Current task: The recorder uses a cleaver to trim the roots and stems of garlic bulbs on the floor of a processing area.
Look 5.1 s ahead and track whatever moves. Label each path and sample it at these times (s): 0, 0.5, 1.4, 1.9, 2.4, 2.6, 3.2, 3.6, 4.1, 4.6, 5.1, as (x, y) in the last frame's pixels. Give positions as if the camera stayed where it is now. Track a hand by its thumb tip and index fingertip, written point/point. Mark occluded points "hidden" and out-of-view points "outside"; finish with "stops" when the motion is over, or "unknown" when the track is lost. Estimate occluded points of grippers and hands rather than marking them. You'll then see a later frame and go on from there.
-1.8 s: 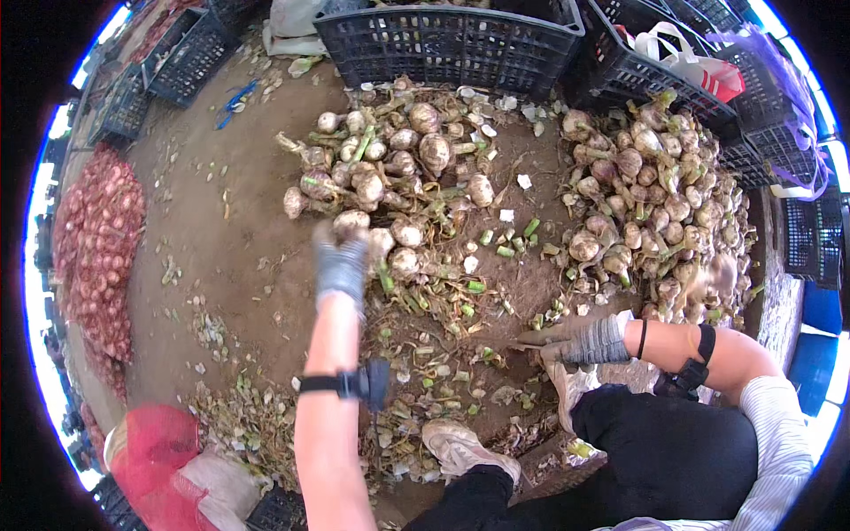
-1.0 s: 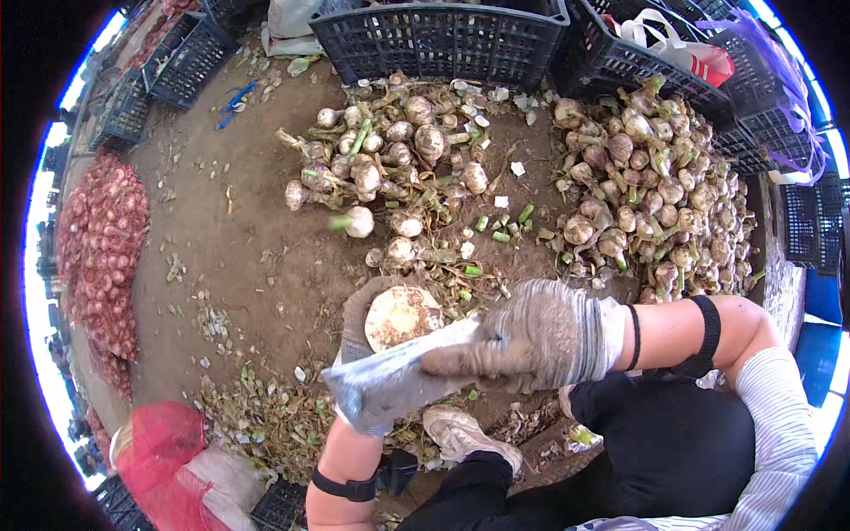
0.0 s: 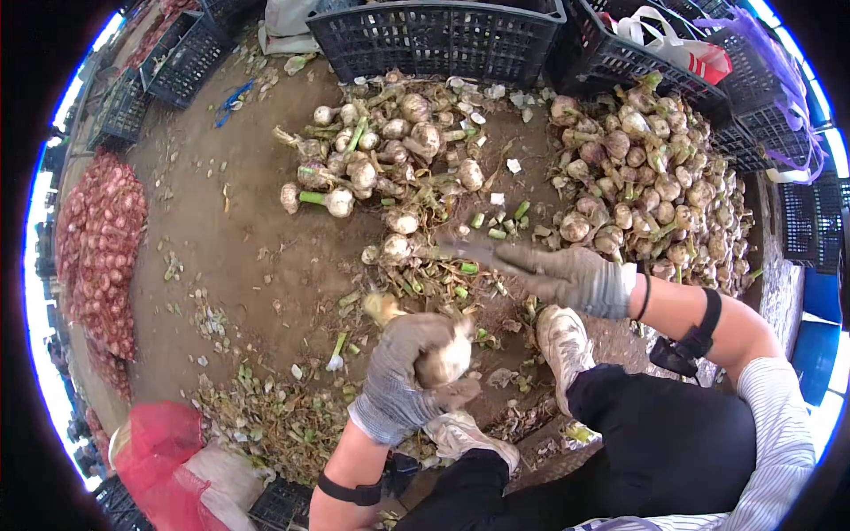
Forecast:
steel cleaver: (467, 248) (521, 297) (457, 290) (397, 376) (477, 252) (433, 309) (516, 319) (467, 271) (397, 383) (430, 383) (448, 292)
large white garlic bulb: (445, 356) (361, 354) hidden hidden hidden hidden hidden hidden hidden hidden hidden
small garlic bulb: (371, 254) (371, 254) (380, 288) (416, 325) (436, 356) hidden hidden hidden hidden hidden hidden
dirt-stained garlic bulb: (396, 247) (396, 247) (396, 247) (396, 247) (396, 247) (396, 247) (397, 248) (385, 267) (416, 330) (437, 338) (465, 316)
left hand: (483, 391)/(451, 339) (356, 302)/(359, 315) (405, 297)/(382, 268) (478, 371)/(434, 303) (475, 373)/(453, 343) (476, 403)/(450, 385) (423, 256)/(382, 250) (406, 276)/(372, 248) (457, 354)/(409, 294) (490, 374)/(439, 320) (475, 401)/(449, 381)
right hand: (530, 295)/(499, 248) (557, 321)/(548, 301) (515, 323)/(480, 286) (490, 366)/(422, 356) (536, 292)/(508, 252) (530, 326)/(491, 296) (534, 330)/(525, 317) (525, 303)/(493, 269) (494, 375)/(427, 362) (506, 361)/(453, 359) (530, 323)/(493, 285)

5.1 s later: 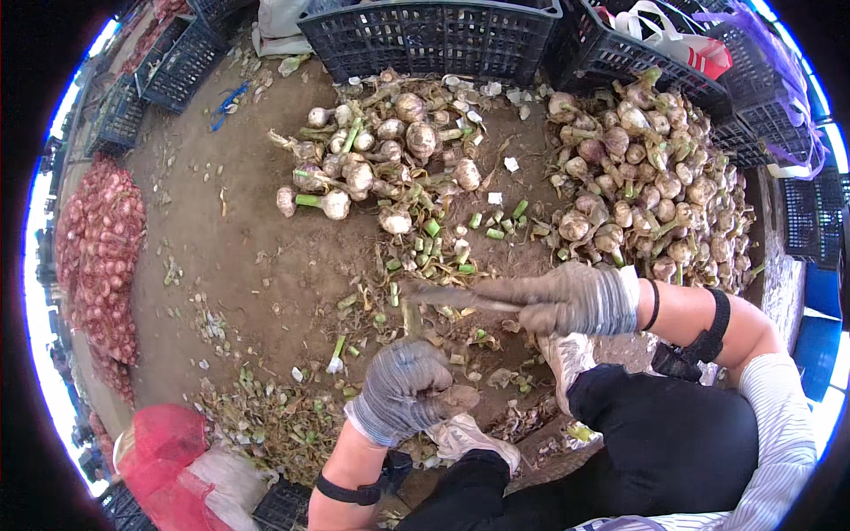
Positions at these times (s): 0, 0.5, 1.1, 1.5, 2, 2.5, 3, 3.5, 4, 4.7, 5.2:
steel cleaver: (445, 296) (534, 312) (469, 284) (408, 370) (413, 400) (487, 239) (426, 335) (495, 319) (456, 276) (379, 392) (482, 246)
dirt-stained garlic bulb: (460, 322) (494, 293) hidden hidden hidden hidden hidden hidden hidden hidden hidden
cream garlic bulb: (394, 219) (394, 219) (373, 258) (400, 331) (414, 351) (411, 355) hidden hidden hidden hidden hidden
white garlic bulb with short green stem: (335, 204) (335, 204) (335, 204) (335, 204) (335, 204) (335, 204) (335, 204) (334, 196) (372, 257) (408, 331) (423, 358)
left hand: (473, 405)/(447, 385) (463, 327)/(451, 274) (403, 271)/(368, 242) (413, 355)/(396, 293) (478, 387)/(422, 316) (462, 376)/(413, 318) (461, 398)/(428, 383) (392, 227)/(368, 193) (399, 263)/(364, 236) (449, 369)/(399, 287) (471, 386)/(420, 311)
right hand: (527, 327)/(490, 288) (543, 325)/(527, 309) (521, 315)/(496, 283) (492, 357)/(431, 355) (501, 364)/(435, 375) (527, 285)/(502, 243) (517, 354)/(465, 320) (524, 333)/(517, 317) (512, 308)/(480, 273) (480, 371)/(406, 376) (525, 286)/(495, 235)

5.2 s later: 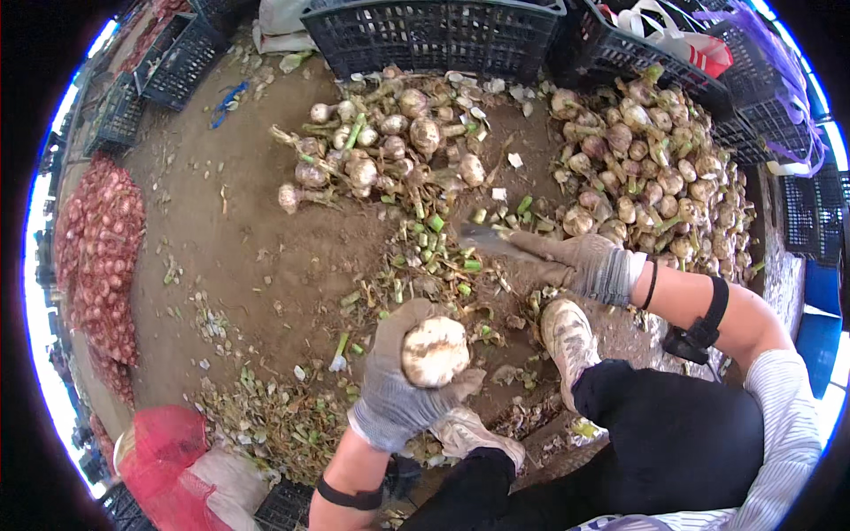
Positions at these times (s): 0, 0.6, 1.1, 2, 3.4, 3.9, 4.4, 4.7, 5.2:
steel cleaver: (489, 240) (541, 285) (508, 300) (412, 358) (534, 292) (497, 299) (446, 307) (405, 362) (484, 217)
white garlic bulb with short green stem: (434, 352) (385, 341) hidden hidden hidden hidden hidden hidden hidden
pinkish garlic bulb: (288, 198) (288, 198) (289, 198) (408, 312) (377, 337) hidden hidden hidden hidden
pale garlic bulb with dry stem: (361, 171) (361, 171) (361, 171) (361, 171) (361, 171) (365, 177) (388, 289) (409, 316) (425, 347)
garlic bulb with long pale stem: hidden hidden hidden hidden hidden hidden (406, 254) (426, 285) (462, 340)
left hand: (481, 381)/(428, 306) (418, 323)/(395, 330) (309, 196)/(268, 208) (444, 341)/(398, 278) (407, 299)/(395, 306) (381, 183)/(348, 163) (410, 310)/(385, 257) (455, 345)/(425, 289) (471, 357)/(414, 305)
right hand: (532, 281)/(501, 230) (554, 304)/(545, 282) (536, 314)/(518, 294) (494, 360)/(438, 332) (550, 306)/(534, 287) (529, 316)/(508, 295) (521, 328)/(481, 298) (489, 358)/(429, 347) (520, 271)/(493, 231)

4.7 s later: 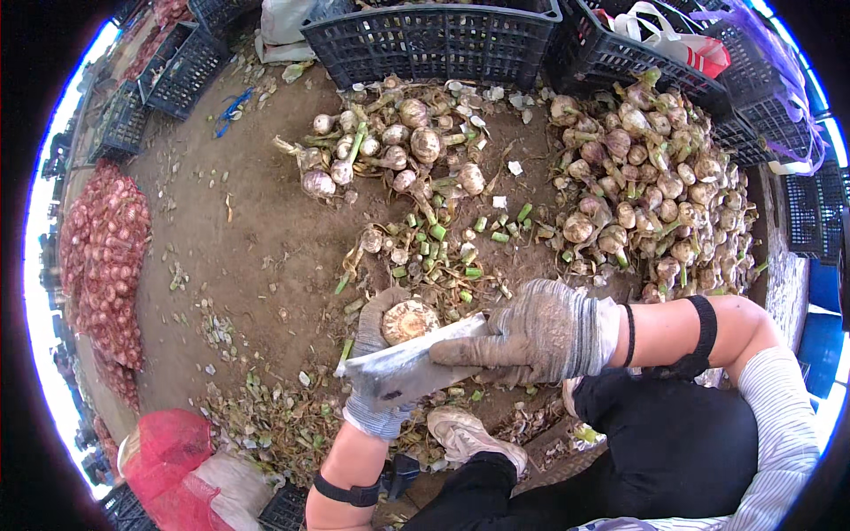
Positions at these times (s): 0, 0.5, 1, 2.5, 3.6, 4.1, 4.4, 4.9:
steel cleaver: (405, 368) (483, 226) (428, 331) (403, 379) (545, 302) (478, 288) (451, 315) (411, 387)
pale garlic bulb with dry stem: (409, 324) (425, 353) hidden hidden hidden hidden hidden hidden
small brownish garlic bulb: (372, 239) (372, 239) (372, 239) (419, 328) (626, 251) hidden hidden hidden
garlic bulb with long pale stem: (426, 293) (461, 347) (461, 347) hidden hidden (410, 329) (407, 322) (428, 334)
left hand: (455, 352)/(425, 297) (470, 364)/(415, 313) (470, 403)/(437, 397) (480, 369)/(434, 309) (486, 335)/(482, 291) (416, 331)/(411, 308) (432, 338)/(403, 286) (484, 385)/(431, 302)
right hand: (488, 364)/(428, 354) (520, 279)/(492, 240) (520, 338)/(480, 304) (493, 372)/(431, 359) (549, 318)/(536, 302) (534, 322)/(506, 289) (527, 337)/(484, 310) (503, 375)/(439, 366)

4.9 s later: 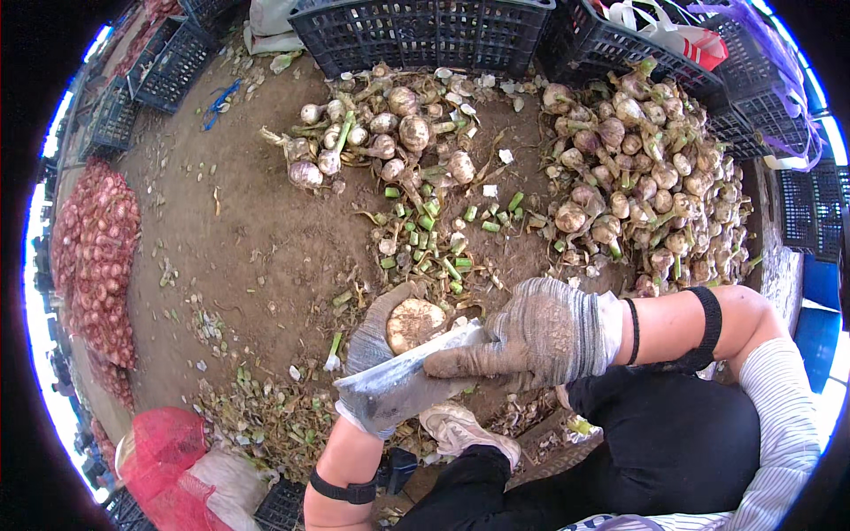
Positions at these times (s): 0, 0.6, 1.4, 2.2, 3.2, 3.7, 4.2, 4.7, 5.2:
steel cleaver: (398, 382) (503, 236) (532, 296) (467, 286) (479, 231) (438, 319) (489, 295) (457, 245) (378, 377)
garlic bulb with long pale stem: (416, 327) (427, 358) (623, 219) hidden hidden hidden hidden hidden hidden
round tan garlic bulb: (461, 166) (461, 166) (461, 166) (361, 346) (415, 378) (573, 279) (689, 183) hidden hidden
small purple-streaked garlic bulb: (393, 170) (393, 170) (393, 170) (393, 170) (393, 170) (393, 170) (393, 170) (394, 235) (400, 318)
left hand: (474, 379)/(419, 294) (476, 374)/(430, 319) (509, 262)/(480, 182) (388, 363)/(353, 327) (460, 377)/(395, 326) (466, 406)/(430, 394) (485, 230)/(456, 180) (413, 251)/(386, 218) (456, 368)/(418, 300)
right hand: (493, 369)/(427, 360) (526, 275)/(501, 238) (546, 314)/(533, 295) (512, 317)/(480, 284) (501, 285)/(466, 234) (507, 338)/(460, 306) (534, 313)/(514, 293) (519, 283)/(484, 236) (484, 364)/(405, 358)

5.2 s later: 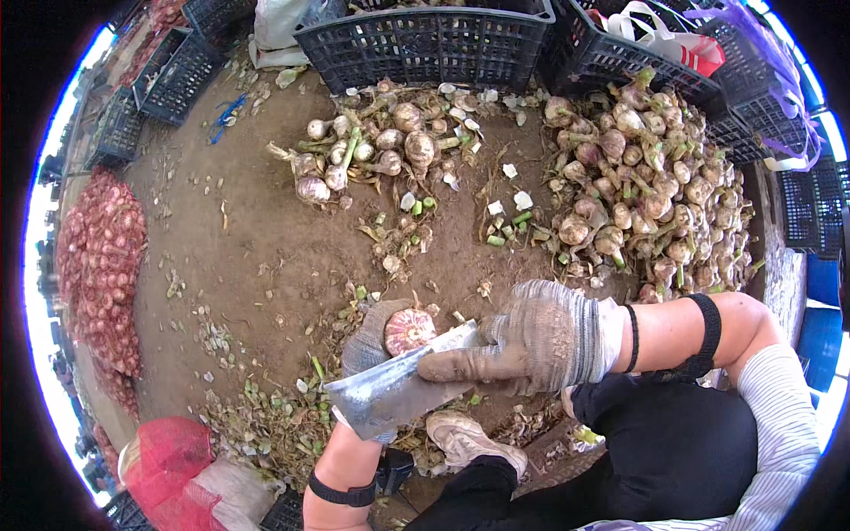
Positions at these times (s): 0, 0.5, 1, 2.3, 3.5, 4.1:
steel cleaver: (389, 389) (469, 277) (514, 293) (441, 292) (479, 249) (523, 305)
small purple-streaked garlic bulb: (409, 332) (426, 360) (358, 336) hidden hidden hidden
muddy garlic bulb with dry stem: (305, 165) (305, 165) (305, 165) (362, 289) (406, 352) (359, 354)
large purple-tinged garlic bulb: (312, 190) (312, 190) (312, 190) (413, 266) (435, 254) (435, 254)
left hand: (463, 380)/(427, 314) (466, 374)/(438, 333) (356, 301)/(357, 305) (376, 285)/(344, 260) (459, 370)/(386, 317) (375, 315)/(369, 327)
right hand: (491, 375)/(415, 371) (533, 319)/(500, 274) (538, 316)/(523, 292) (504, 326)/(471, 289) (521, 285)/(497, 241) (549, 321)/(535, 301)

